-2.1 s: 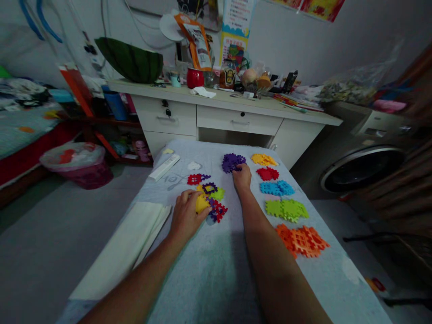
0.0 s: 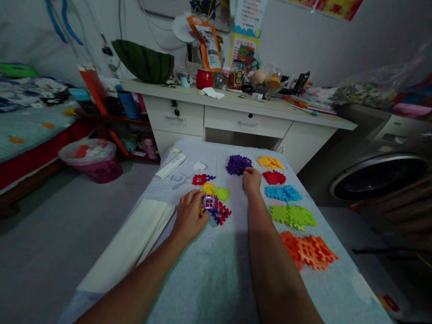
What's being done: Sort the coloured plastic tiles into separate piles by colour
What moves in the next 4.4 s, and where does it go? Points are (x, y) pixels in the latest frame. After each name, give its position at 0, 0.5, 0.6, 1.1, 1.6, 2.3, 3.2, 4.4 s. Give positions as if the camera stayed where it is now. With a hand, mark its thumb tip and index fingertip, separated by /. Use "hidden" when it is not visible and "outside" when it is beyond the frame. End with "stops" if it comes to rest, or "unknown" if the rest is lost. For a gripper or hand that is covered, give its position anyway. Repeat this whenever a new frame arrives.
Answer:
purple square lattice tile: (209, 202) (207, 204) (208, 202) (219, 172) (238, 168) hidden hidden hidden
purple triangular tile: (210, 177) (210, 177) (210, 177) (210, 177) (210, 177) (210, 177) (220, 168) (236, 165)
right hand: (245, 173)/(242, 170) (214, 199)/(214, 198) (214, 200)/(214, 200) (225, 173)/(228, 173) (243, 165)/(246, 166) (225, 170)/(222, 166) (227, 169)/(224, 170) (240, 167)/(237, 162)

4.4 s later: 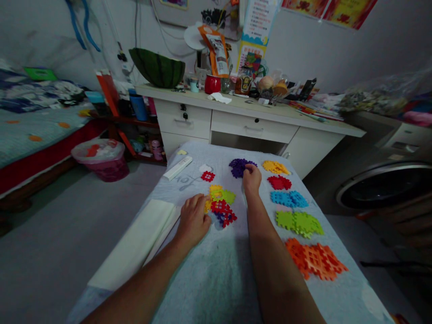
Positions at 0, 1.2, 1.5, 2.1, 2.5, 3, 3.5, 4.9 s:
red square lattice tile: (208, 176) (217, 179) (225, 185) (240, 181) (292, 176) (285, 181) hidden hidden
lime green tile: (229, 196) (229, 196) (229, 196) (229, 196) (229, 196) (229, 196) (237, 202) (248, 203)
right hand: (246, 170)/(243, 166) (221, 178)/(220, 180) (230, 178)/(227, 180) (238, 185)/(237, 178) (285, 177)/(288, 175) (286, 178)/(288, 177) (237, 204)/(234, 197) (250, 211)/(247, 198)

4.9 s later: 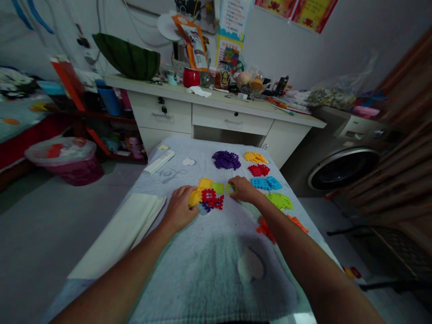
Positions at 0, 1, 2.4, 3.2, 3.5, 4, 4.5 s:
red lattice tile: (217, 202) (217, 202) (239, 190) hidden hidden hidden hidden
lime green tile: (229, 189) (286, 198) hidden hidden hidden hidden hidden
right hand: (231, 196)/(229, 185) (287, 206)/(280, 193) (240, 191)/(234, 191) unknown

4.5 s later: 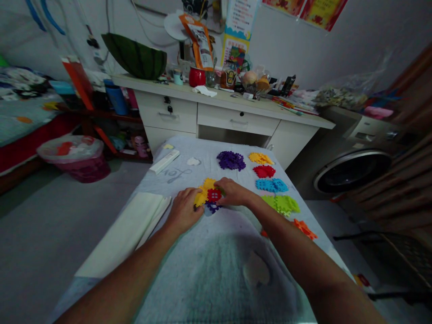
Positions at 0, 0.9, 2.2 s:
red square lattice tile: (214, 194) (264, 167) hidden
right hand: (218, 203)/(215, 189) (263, 172)/(266, 165) (219, 205)/(217, 198)

